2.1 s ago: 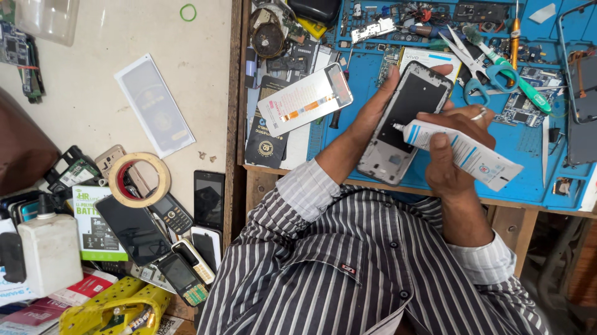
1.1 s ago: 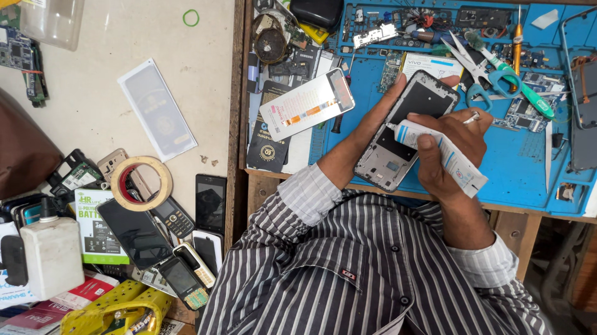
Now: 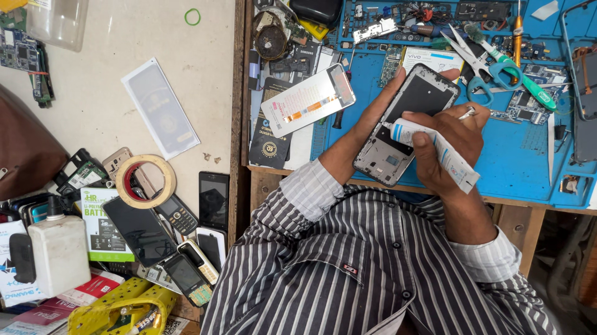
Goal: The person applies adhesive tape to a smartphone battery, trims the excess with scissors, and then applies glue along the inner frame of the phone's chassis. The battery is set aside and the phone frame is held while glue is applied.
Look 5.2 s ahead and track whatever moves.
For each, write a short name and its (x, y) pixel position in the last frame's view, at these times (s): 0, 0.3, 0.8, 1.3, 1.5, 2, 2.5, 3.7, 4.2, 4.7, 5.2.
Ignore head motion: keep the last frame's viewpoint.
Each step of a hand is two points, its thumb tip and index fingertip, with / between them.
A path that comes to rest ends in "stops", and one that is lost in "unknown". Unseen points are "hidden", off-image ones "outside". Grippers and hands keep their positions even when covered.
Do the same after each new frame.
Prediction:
white and blue glue tube: (435, 151) (435, 151) (431, 155) (434, 152) (429, 157) (424, 160) (420, 163) (414, 166) (407, 170) (410, 170) (403, 176)
right hand: (416, 132)/(408, 115) (416, 131)/(408, 116) (411, 137)/(403, 122) (414, 134)/(408, 117) (407, 139)/(400, 123) (402, 143)/(396, 125) (397, 147)/(393, 127) (392, 150)/(388, 132) (386, 158)/(383, 138) (387, 153)/(383, 137) (377, 161)/(376, 144)

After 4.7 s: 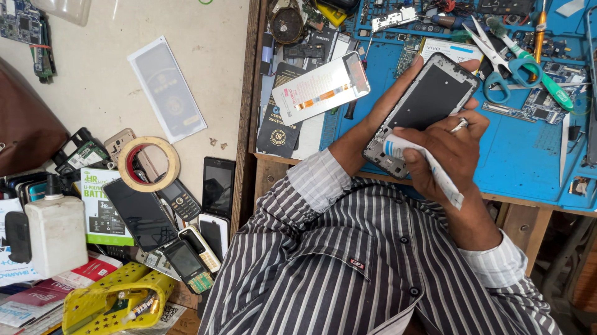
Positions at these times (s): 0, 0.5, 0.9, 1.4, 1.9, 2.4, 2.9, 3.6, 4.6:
black and grey smartphone chassis: (422, 114) (423, 110) (424, 113) (424, 109) (427, 107) (379, 84) (395, 93) (395, 97) (389, 102)
white and blue glue tube: (425, 164) (417, 170) (416, 172) (417, 173) (425, 165) (514, 171) (431, 180) (417, 178) (420, 176)
left hand: (416, 56)/(470, 65) (414, 58)/(472, 62) (416, 59)/(470, 67) (414, 57)/(471, 62) (411, 60)/(464, 55) (331, 82)/(382, 43) (348, 93)/(411, 72) (350, 97)/(408, 85) (354, 91)/(389, 93)
right hand: (403, 146)/(398, 129) (391, 154)/(390, 136) (392, 154)/(390, 138) (389, 156)/(386, 140) (392, 155)/(388, 148) (487, 152)/(471, 146) (415, 162)/(419, 147) (402, 163)/(407, 146) (404, 162)/(410, 145)

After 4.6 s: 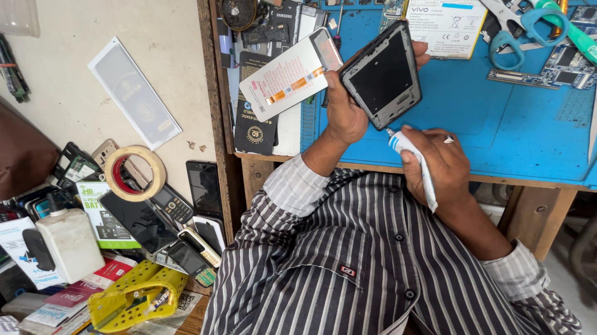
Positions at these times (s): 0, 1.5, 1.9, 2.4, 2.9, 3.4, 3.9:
white and blue glue tube: (418, 164) (435, 154) (438, 151) (434, 153) (434, 150) (437, 149) (440, 146)
left hand: (335, 70)/(382, 62) (321, 78)/(397, 46) (320, 75)/(393, 44) (322, 72)/(395, 40) (320, 72)/(393, 39) (319, 72)/(393, 37) (319, 72)/(395, 42)
right hand: (399, 149)/(405, 127) (419, 132)/(423, 117) (417, 132)/(418, 116) (410, 137)/(413, 117) (414, 134)/(417, 115) (417, 132)/(419, 114) (421, 126)/(424, 110)

